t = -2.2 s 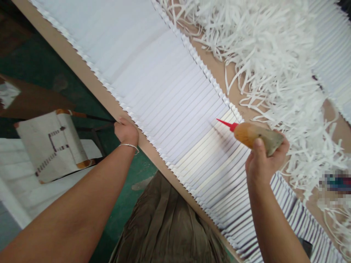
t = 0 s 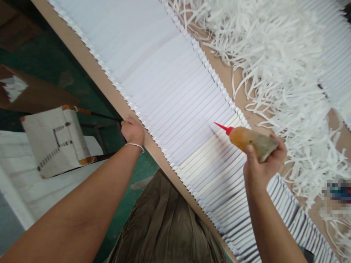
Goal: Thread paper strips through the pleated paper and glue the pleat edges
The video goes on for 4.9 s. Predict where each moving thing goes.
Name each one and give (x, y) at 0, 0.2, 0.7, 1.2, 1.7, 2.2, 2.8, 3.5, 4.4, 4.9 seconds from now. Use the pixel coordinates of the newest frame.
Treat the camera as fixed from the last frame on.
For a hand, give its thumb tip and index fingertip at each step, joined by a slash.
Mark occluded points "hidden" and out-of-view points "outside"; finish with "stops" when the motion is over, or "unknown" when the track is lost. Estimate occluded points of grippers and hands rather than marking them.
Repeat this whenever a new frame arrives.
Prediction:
glue bottle with red nozzle: (249, 142) (263, 119) (254, 117) (227, 141) (204, 158) (225, 137) (249, 111) (219, 138) (249, 125) (251, 102)
right hand: (247, 146)/(270, 138) (273, 117)/(278, 117) (262, 114)/(268, 114) (232, 142)/(241, 137) (204, 162)/(217, 150) unknown

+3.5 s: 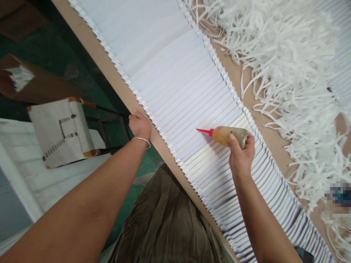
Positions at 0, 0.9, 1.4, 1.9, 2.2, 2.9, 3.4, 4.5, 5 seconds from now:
glue bottle with red nozzle: (227, 136) (259, 124) (261, 102) (242, 117) (222, 132) (219, 140) (260, 97) (219, 126) (199, 140)
right hand: (231, 137)/(240, 132) (255, 129)/(279, 121) (272, 98)/(274, 101) (249, 115)/(257, 113) (226, 133)/(235, 127) (213, 148)/(235, 133) (271, 92)/(276, 96) (222, 127)/(232, 121) (197, 145)/(212, 132)

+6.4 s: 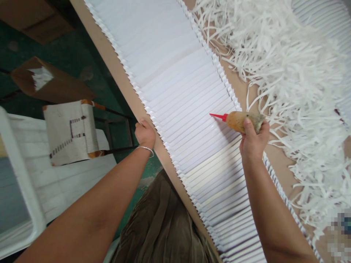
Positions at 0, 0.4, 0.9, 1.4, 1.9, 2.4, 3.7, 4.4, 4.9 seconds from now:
glue bottle with red nozzle: (242, 122) (218, 136) (198, 150) (245, 149) (260, 111) (256, 99) hidden (254, 111) (251, 98)
left hand: (142, 120)/(146, 125) (142, 120)/(146, 125) (142, 121)/(146, 126) (142, 120)/(147, 126) (123, 84)/(123, 93) stops
right hand: (248, 121)/(256, 118) (221, 137)/(232, 131) (195, 157)/(209, 142) (259, 150)/(258, 147) (271, 108)/(273, 110) (265, 94)/(272, 98) unknown

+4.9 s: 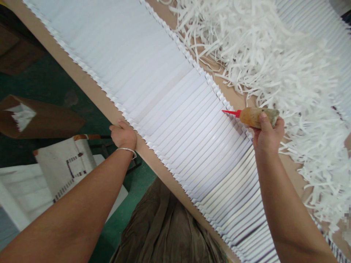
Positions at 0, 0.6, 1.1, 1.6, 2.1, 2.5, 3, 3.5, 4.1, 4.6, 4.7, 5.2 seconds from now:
glue bottle with red nozzle: (255, 118) (235, 140) (213, 162) (217, 168) (255, 115) (251, 112) (231, 133) (210, 155) (225, 152) (249, 108) (248, 108) (230, 126)
right hand: (262, 114)/(270, 115) (241, 141)/(249, 136) (216, 165)/(227, 154) (209, 179)/(232, 164) (266, 110)/(269, 112) (258, 109)/(264, 110) (238, 132)/(245, 128) (211, 159)/(222, 148) (213, 162)/(236, 148) (256, 103)/(262, 106) (254, 104)/(260, 106) (236, 124)/(244, 121)

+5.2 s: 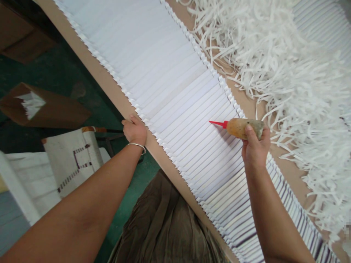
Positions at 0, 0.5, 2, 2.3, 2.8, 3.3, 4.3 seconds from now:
glue bottle with red nozzle: (241, 129) (214, 151) (249, 114) (235, 127) (210, 147) (211, 151) (246, 110)
right hand: (248, 127)/(255, 125) (215, 154)/(226, 145) (256, 111)/(263, 111) (241, 126)/(249, 123) (212, 149)/(223, 141) (206, 160)/(225, 144) (253, 106)/(260, 107)

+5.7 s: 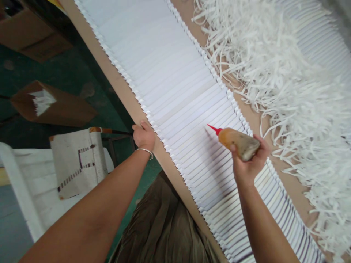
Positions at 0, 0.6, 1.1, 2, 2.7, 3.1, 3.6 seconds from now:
glue bottle with red nozzle: (237, 142) (256, 112) (242, 123) (212, 148) (253, 108) (234, 122) (206, 139)
right hand: (231, 147)/(254, 136) (264, 109)/(269, 110) unknown

